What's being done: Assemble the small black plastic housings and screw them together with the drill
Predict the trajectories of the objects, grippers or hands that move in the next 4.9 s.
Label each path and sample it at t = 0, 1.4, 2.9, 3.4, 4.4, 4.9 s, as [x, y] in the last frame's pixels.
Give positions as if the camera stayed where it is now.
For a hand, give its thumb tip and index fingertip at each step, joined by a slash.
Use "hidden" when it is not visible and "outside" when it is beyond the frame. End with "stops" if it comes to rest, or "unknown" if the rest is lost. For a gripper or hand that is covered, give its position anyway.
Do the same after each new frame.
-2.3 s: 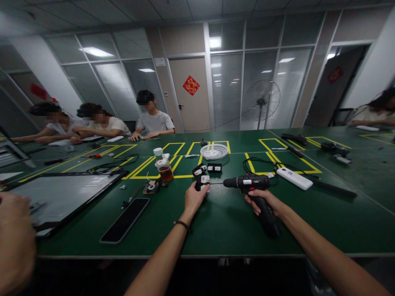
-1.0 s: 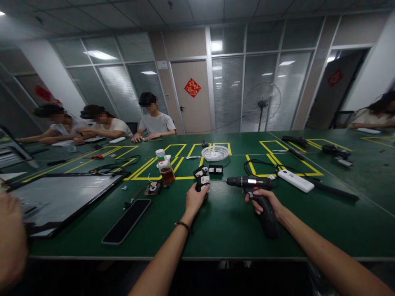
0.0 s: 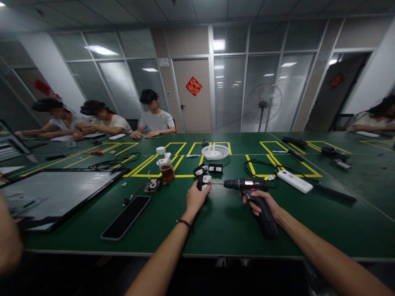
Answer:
black cordless drill: [255, 193] [255, 193] [255, 194] [255, 193] [255, 193] [262, 187]
black plastic housing with white inserts: [204, 181] [203, 181] [204, 181] [203, 182] [203, 182] [213, 187]
left hand: [210, 185]/[203, 181] [209, 186]/[202, 179] [209, 186]/[202, 180] [208, 186]/[201, 179] [209, 186]/[202, 180] [218, 195]/[210, 180]
right hand: [253, 194]/[246, 196] [252, 194]/[248, 197] [252, 194]/[248, 197] [252, 194]/[248, 198] [252, 194]/[249, 198] [260, 184]/[254, 185]

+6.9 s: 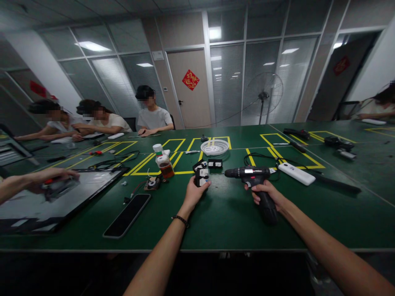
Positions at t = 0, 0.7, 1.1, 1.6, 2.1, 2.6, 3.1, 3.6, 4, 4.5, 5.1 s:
right hand: [254, 188]/[249, 185] [253, 190]/[247, 188] [253, 190]/[247, 188] [253, 190]/[247, 188] [253, 191]/[248, 188] [252, 191]/[248, 190] [252, 190]/[249, 190] [252, 190]/[250, 190] [253, 190]/[249, 189] [254, 189]/[248, 187] [258, 181]/[253, 185]

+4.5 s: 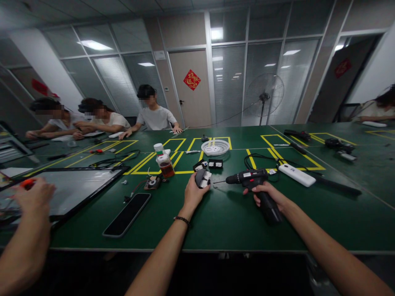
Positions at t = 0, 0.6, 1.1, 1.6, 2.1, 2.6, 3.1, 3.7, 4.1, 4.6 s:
black plastic housing with white inserts: [203, 178] [200, 175] [198, 174] [196, 174] [195, 174] [194, 174] [197, 176] stops
left hand: [209, 185]/[199, 173] [206, 178]/[200, 175] [203, 177]/[200, 176] [200, 176]/[200, 176] [199, 176]/[199, 176] [196, 175]/[198, 176] [199, 175]/[201, 176] [204, 177]/[204, 179] stops
right hand: [254, 190]/[248, 188] [258, 182]/[254, 186] [257, 177]/[266, 180] [221, 182]/[222, 177] [210, 177]/[209, 178] [205, 182]/[206, 184] [207, 173]/[201, 171] [206, 176]/[202, 174] [206, 177]/[202, 175] [206, 182]/[199, 178]

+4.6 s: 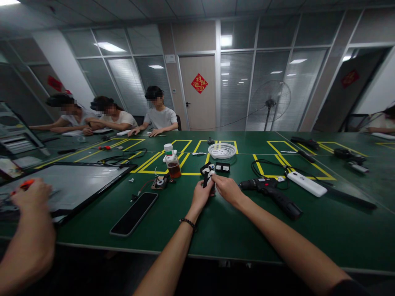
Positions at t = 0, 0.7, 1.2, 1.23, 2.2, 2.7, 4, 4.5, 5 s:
black plastic housing with white inserts: [209, 179] [209, 180] [210, 177] [210, 177] [215, 183] [216, 181] [217, 183] [215, 183] [214, 181]
left hand: [213, 181]/[210, 181] [216, 186]/[207, 179] [217, 182]/[208, 177] [215, 181]/[208, 177] [215, 179]/[214, 181] [221, 184]/[215, 176] [221, 183]/[217, 179] [218, 182]/[214, 180] [217, 181]/[213, 179]
right hand: [217, 185]/[211, 180] [220, 187]/[214, 178] [221, 190]/[213, 177] [221, 190]/[213, 177] [223, 180]/[221, 179] [224, 183]/[222, 187] [225, 184]/[223, 187] [229, 177]/[224, 181] [226, 181]/[225, 180]

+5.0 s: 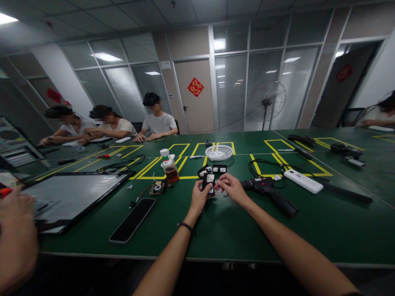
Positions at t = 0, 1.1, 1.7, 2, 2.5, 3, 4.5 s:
right hand: [219, 183]/[219, 182] [218, 186]/[219, 183] [219, 186]/[220, 184] [219, 184]/[219, 183] [229, 194]/[227, 191] [228, 192]/[228, 193] [220, 184]/[218, 182]

